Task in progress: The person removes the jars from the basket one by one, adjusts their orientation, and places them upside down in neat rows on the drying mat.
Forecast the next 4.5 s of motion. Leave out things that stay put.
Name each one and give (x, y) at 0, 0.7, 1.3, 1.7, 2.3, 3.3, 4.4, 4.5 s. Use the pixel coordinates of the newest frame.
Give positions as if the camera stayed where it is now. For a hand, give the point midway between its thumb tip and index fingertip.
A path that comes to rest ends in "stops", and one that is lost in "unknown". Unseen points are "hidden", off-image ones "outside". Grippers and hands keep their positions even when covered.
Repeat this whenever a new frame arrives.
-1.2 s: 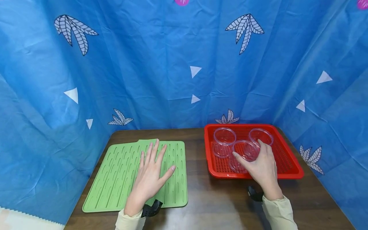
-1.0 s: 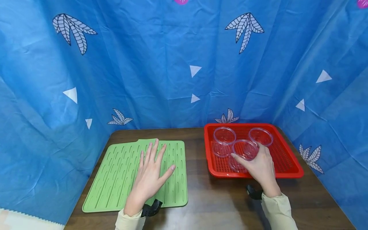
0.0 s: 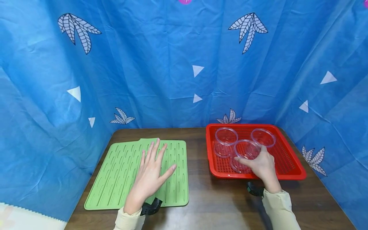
clear plastic jar: (244, 157) (246, 144) (233, 136) (215, 135) (199, 138) (197, 138) (197, 143) (197, 144)
left hand: (170, 157) (161, 150) (164, 143) (177, 137) (191, 137) (186, 139) (181, 142) (181, 143)
right hand: (249, 152) (248, 144) (233, 134) (214, 133) (191, 136) (187, 144) (214, 139) (214, 139)

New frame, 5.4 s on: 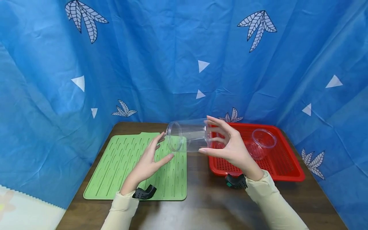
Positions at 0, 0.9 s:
clear plastic jar: (189, 135) (165, 128)
left hand: (167, 144) (127, 168)
right hand: (205, 133) (166, 125)

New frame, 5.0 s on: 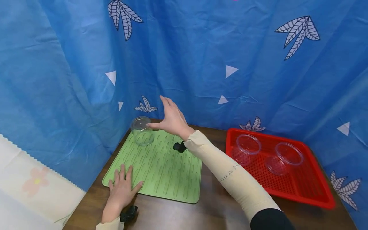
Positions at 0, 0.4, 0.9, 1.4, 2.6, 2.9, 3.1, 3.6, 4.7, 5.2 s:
clear plastic jar: (246, 149) (246, 149) (246, 149) (246, 149) (246, 149) (246, 149) (247, 150) (247, 150) (250, 138) (244, 131)
left hand: (135, 176) (136, 176) (136, 177) (136, 177) (136, 176) (136, 176) (136, 176) (136, 176) (136, 167) (158, 138)
right hand: (152, 109) (174, 104) (220, 109) (257, 122) (255, 143) (253, 146) (252, 147) (252, 147) (257, 136) (249, 130)

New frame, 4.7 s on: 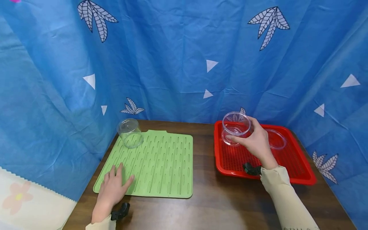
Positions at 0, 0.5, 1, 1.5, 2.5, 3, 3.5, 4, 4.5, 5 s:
clear plastic jar: (235, 128) (228, 123) (221, 122) (211, 126) (209, 129) (206, 130) (204, 134) (208, 138) (204, 139) (200, 133)
left hand: (126, 169) (144, 138) (167, 126) (188, 123) (199, 128) (194, 129) (189, 132) (190, 134) (188, 133) (176, 137)
right hand: (239, 126) (231, 121) (221, 120) (207, 122) (200, 125) (199, 139) (226, 133) (223, 134) (220, 134) (218, 129)

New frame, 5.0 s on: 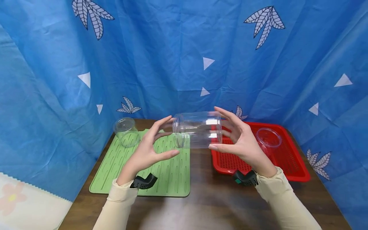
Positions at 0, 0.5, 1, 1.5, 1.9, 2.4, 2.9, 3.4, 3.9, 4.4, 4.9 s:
clear plastic jar: (197, 130) (190, 127) (180, 126) (168, 126) (160, 128) (155, 129) (151, 133) stops
left hand: (173, 135) (154, 145) (128, 165) (117, 179) (115, 185) stops
right hand: (214, 127) (199, 124) (181, 123) (166, 122) (157, 123) (152, 124) (147, 127) (143, 129) (142, 128) (142, 125) (146, 122)

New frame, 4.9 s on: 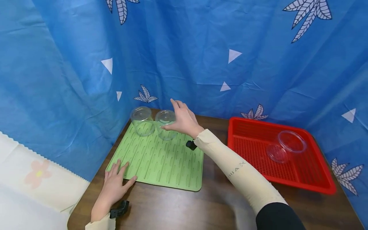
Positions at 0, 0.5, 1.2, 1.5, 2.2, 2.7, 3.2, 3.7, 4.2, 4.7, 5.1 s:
clear plastic jar: (286, 147) (286, 147) (286, 147) (286, 147) (286, 147) (286, 147) (287, 147) (288, 144) (290, 137) (291, 123) (291, 112)
left hand: (130, 172) (131, 172) (131, 173) (130, 173) (131, 173) (130, 173) (130, 173) (130, 173) (131, 173) (131, 166) (136, 140)
right hand: (165, 112) (197, 92) (267, 90) (294, 101) (304, 130) (299, 141) (296, 145) (298, 142) (298, 133) (297, 117) (294, 106)

